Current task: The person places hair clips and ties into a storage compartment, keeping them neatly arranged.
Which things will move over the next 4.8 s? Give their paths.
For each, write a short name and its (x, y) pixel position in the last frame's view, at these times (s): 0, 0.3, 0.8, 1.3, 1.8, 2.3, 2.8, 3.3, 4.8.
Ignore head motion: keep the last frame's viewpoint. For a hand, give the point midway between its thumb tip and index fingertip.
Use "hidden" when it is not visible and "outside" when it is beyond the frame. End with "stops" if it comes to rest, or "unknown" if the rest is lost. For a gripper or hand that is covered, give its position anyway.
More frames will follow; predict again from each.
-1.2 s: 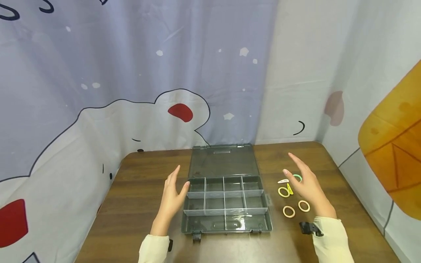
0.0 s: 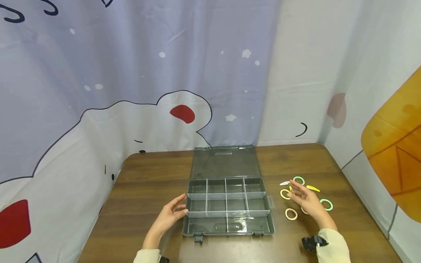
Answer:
yellow hair tie: (285, 194) (285, 194) (285, 194) (285, 194) (285, 195) (281, 193) (276, 182) (257, 173) (199, 177)
right hand: (286, 186) (285, 187) (283, 192) (282, 193) (283, 195) (282, 193) (278, 181) (258, 173) (201, 176)

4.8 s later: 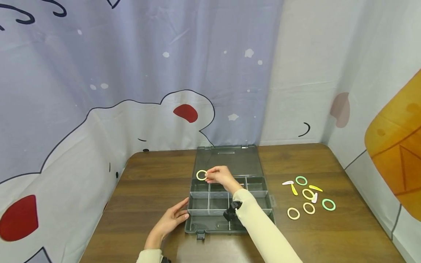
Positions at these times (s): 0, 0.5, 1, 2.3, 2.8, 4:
yellow hair tie: (202, 175) (201, 187) (199, 191) stops
right hand: (203, 174) (199, 180) (201, 178) (255, 160) (277, 165) (307, 188)

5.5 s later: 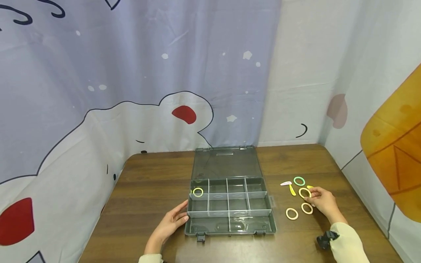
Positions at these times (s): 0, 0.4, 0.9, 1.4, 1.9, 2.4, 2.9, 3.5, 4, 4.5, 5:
yellow hair tie: (305, 193) (305, 190) (296, 180) (278, 171) (255, 168) (233, 172) (221, 179) (214, 185) (214, 187) (215, 190) (217, 192)
right hand: (304, 195) (304, 190) (296, 179) (278, 170) (256, 166) (235, 170) (221, 177) (214, 183) (215, 184) (215, 183) (219, 177)

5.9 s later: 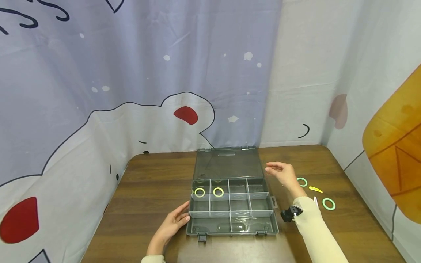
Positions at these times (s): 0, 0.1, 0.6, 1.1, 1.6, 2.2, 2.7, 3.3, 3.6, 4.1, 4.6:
green hair tie: (302, 182) (302, 182) (302, 182) (302, 182) (300, 182) (299, 182) (298, 182) (291, 179) (285, 174) (270, 171) (256, 171)
right hand: (264, 166) (270, 166) (295, 170) (303, 177) (300, 181) (297, 183) (298, 182) (291, 177) (285, 172) (271, 169) (257, 169)

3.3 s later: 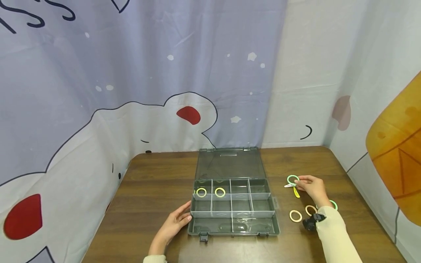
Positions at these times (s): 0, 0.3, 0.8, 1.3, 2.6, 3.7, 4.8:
green hair tie: (293, 180) (287, 175) (272, 172) (258, 172) (237, 182) (239, 188) (240, 190)
right hand: (293, 178) (287, 173) (273, 170) (259, 169) (237, 180) (237, 182) (259, 173)

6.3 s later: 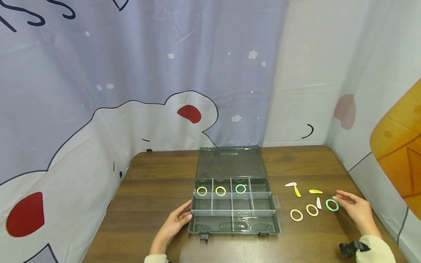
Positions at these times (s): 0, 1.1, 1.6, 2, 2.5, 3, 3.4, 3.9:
green hair tie: (332, 205) (330, 204) (327, 204) (325, 202) (309, 189) (287, 178) (270, 178) (261, 180)
right hand: (330, 193) (325, 203) (328, 200) (325, 197) (309, 185) (286, 175) (270, 173) (260, 176)

